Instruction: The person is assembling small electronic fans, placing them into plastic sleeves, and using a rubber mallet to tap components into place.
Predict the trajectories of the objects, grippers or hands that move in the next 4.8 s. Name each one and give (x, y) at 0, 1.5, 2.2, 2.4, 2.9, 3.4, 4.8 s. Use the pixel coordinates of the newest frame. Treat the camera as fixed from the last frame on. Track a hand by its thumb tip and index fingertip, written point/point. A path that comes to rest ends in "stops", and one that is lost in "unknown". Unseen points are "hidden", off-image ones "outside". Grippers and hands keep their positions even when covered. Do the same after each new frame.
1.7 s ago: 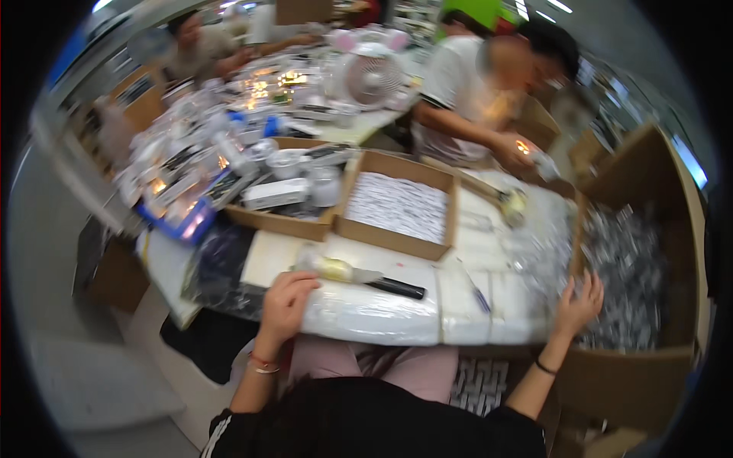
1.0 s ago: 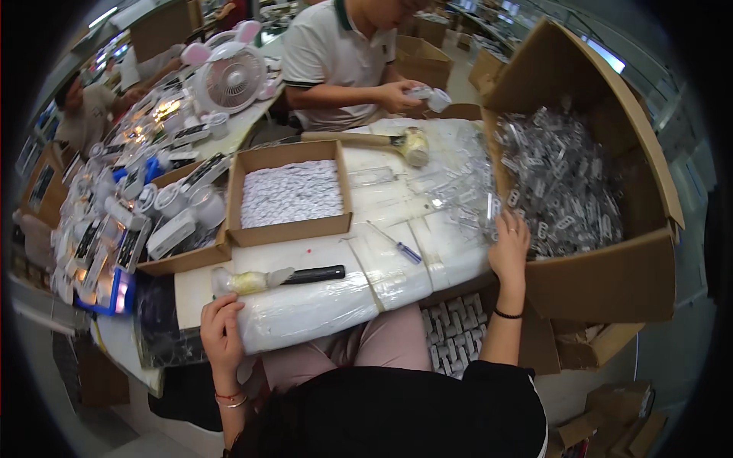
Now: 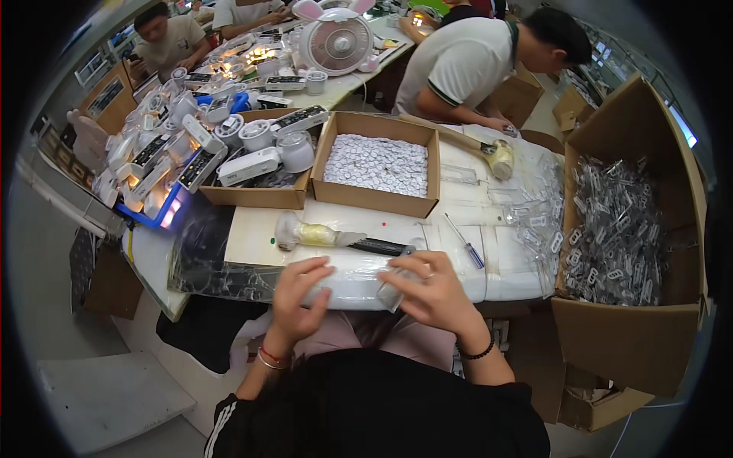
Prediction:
white handheld fan: (266, 161) (266, 161) (266, 161) (266, 161) (266, 161) (266, 161) (318, 219)
clear plastic cover: (394, 287) (363, 282) (364, 283) (364, 283) (362, 285) (359, 281) hidden
small white button strip: hidden (403, 176) (371, 283) (370, 284) (365, 286) (359, 281) hidden
left hand: (318, 286)/(328, 268) (355, 295)/(348, 274) (356, 298)/(349, 276) (355, 297)/(348, 274) (355, 296)/(348, 274) (329, 274)/(323, 256) (215, 198)/(289, 128)
right hand: (406, 296)/(385, 274) (400, 181)/(403, 175) (383, 294)/(382, 283) (387, 293)/(383, 283) (379, 298)/(373, 284) (377, 297)/(373, 280) (376, 209)/(304, 234)

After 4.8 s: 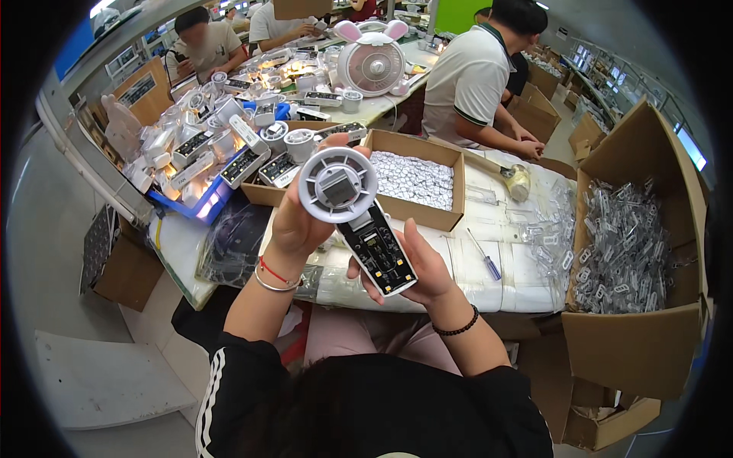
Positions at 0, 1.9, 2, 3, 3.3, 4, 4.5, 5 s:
tape-wrapped mallet with black handle: (374, 245) (374, 245) (374, 245) (377, 240) (376, 235) (371, 227) (363, 255) (357, 244)
white handheld fan: (360, 220) (368, 272) (368, 271) (326, 274) (293, 259) (294, 244) stops
left hand: (281, 185)/(343, 137) (359, 245)/(357, 250) (359, 244)/(358, 251) (311, 272)/(301, 266) (273, 254)/(265, 253) (270, 226)/(271, 233) stops
right hand: (413, 214)/(346, 232) (380, 295)/(374, 260) (380, 294)/(375, 259) (408, 256)/(404, 232) (412, 269)/(410, 259) (383, 278)/(380, 248) (403, 289)/(394, 261) (397, 278)/(388, 250)

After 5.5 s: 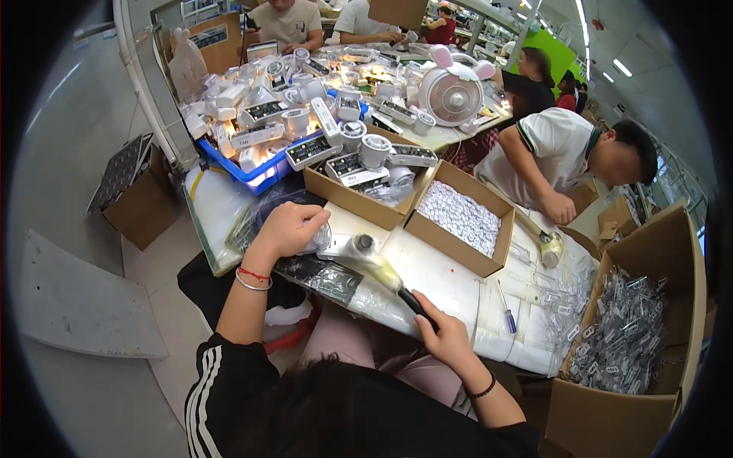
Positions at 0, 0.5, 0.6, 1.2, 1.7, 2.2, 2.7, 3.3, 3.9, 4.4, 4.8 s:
tape-wrapped mallet with black handle: (388, 277) (410, 269) (423, 270) (391, 260) (392, 272) (393, 286) stops
white handheld fan: (336, 245) (333, 245) (326, 248) (329, 251) (397, 278) (492, 245) (478, 250) (483, 251) (476, 254) (490, 250) (514, 284)
clear plastic cover: hidden hidden hidden hidden hidden (483, 262) (471, 269) (476, 269) (470, 272) (484, 267) (512, 300)
left hand: (323, 216)/(320, 221) (317, 214)/(315, 221) (312, 216)/(312, 222) (313, 216)/(313, 226) (392, 245)/(390, 246) (467, 256)/(474, 240) (466, 287)/(467, 252) (468, 290)/(473, 255) (465, 290)/(469, 257) (467, 290)/(472, 261) (384, 288)/(392, 271)
right hand: (426, 317)/(426, 290) (441, 305)/(438, 282) (452, 306)/(450, 285) (420, 298)/(420, 274) (403, 308)/(410, 271) (488, 257)/(472, 243) (470, 274)/(466, 247) (467, 275)/(469, 251) (464, 277)/(467, 251) (476, 269)/(480, 254) (524, 288)/(527, 284)

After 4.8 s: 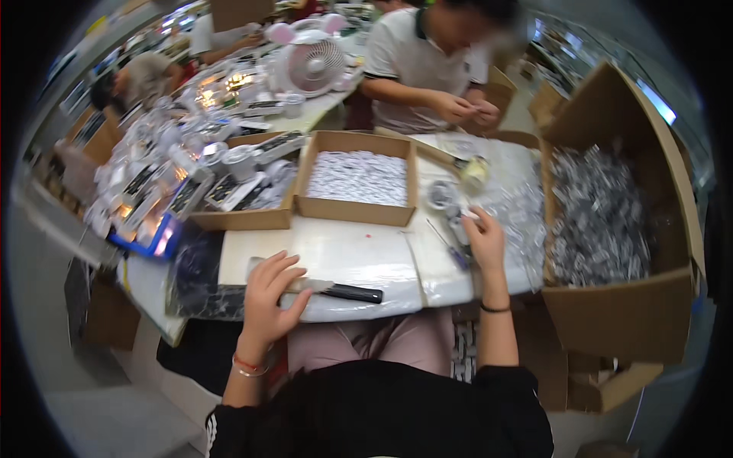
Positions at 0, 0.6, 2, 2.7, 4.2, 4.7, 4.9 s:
tape-wrapped mallet with black handle: (315, 286) (286, 255) (243, 251) stops
white handheld fan: (454, 220) (466, 211) stops
clear plastic cover: (459, 237) (476, 228) stops
clear plastic cover: hidden (515, 229) (397, 286) (347, 274) (328, 282) stops
left hand: (310, 287)/(308, 269) (288, 265)/(292, 249) (380, 303)/(394, 277) (325, 292)/(334, 277) (327, 297)/(324, 272) stops
right hand: (468, 220)/(471, 214) (513, 240)/(519, 223) (409, 288)/(402, 270) (536, 244)/(537, 231) (377, 176)/(387, 170) (377, 170)/(382, 166) (375, 174)/(383, 172)

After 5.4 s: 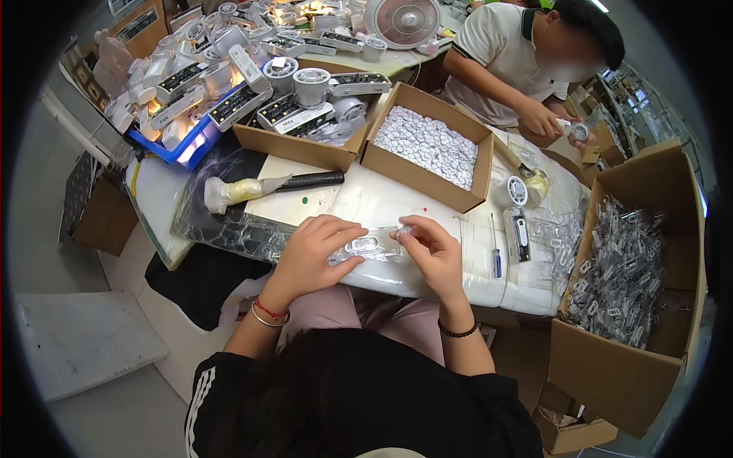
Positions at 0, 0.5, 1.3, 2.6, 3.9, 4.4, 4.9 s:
white handheld fan: (342, 85) (342, 85) (342, 85) (342, 85) (342, 85) (359, 86) (278, 229)
clear plastic cover: (363, 244) (354, 246) (358, 246) (360, 250) (293, 217) (291, 222) hidden
small white button strip: (401, 231) (365, 238) (363, 245) (361, 249) (286, 222) (286, 222) hidden
left hand: (359, 259)/(364, 232) (358, 262)/(363, 223) (361, 261)/(363, 226) (360, 263)/(356, 246) (288, 235)/(283, 224) (287, 240)/(283, 222) (265, 249)/(212, 181)
right hand: (403, 237)/(402, 224) (369, 247)/(369, 240) (374, 242)/(376, 239) (397, 248)/(378, 246) (376, 116)/(368, 99) (386, 98)/(373, 74) (319, 239)/(315, 238)

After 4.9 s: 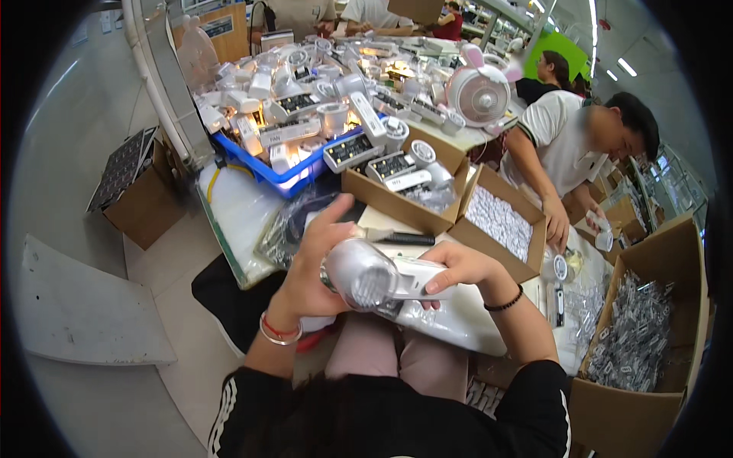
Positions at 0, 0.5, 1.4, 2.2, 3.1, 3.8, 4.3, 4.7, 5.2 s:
tape-wrapped mallet with black handle: (374, 235) (374, 235) (374, 235) (464, 251) (460, 269) (439, 264) (460, 261) (448, 286) (460, 259)
white handheld fan: (392, 276) (372, 251) (358, 261) (385, 250) (383, 248) (380, 249) (381, 247) (373, 251) (371, 252)
left hand: (376, 292)/(357, 220) (367, 269)/(350, 214) (340, 261)/(332, 230) (373, 247)/(364, 217) (370, 243)/(357, 218) (364, 246)/(354, 221) (357, 230)/(356, 227) (348, 230)/(348, 226) (348, 228)/(347, 225)
right hand: (425, 291)/(414, 289) (389, 281)/(390, 231) (395, 241)/(386, 225) (479, 293)/(479, 279) (480, 308)/(480, 288) (465, 306)/(463, 278) (474, 305)/(478, 281) (473, 313)/(470, 290) (479, 301)/(480, 275)

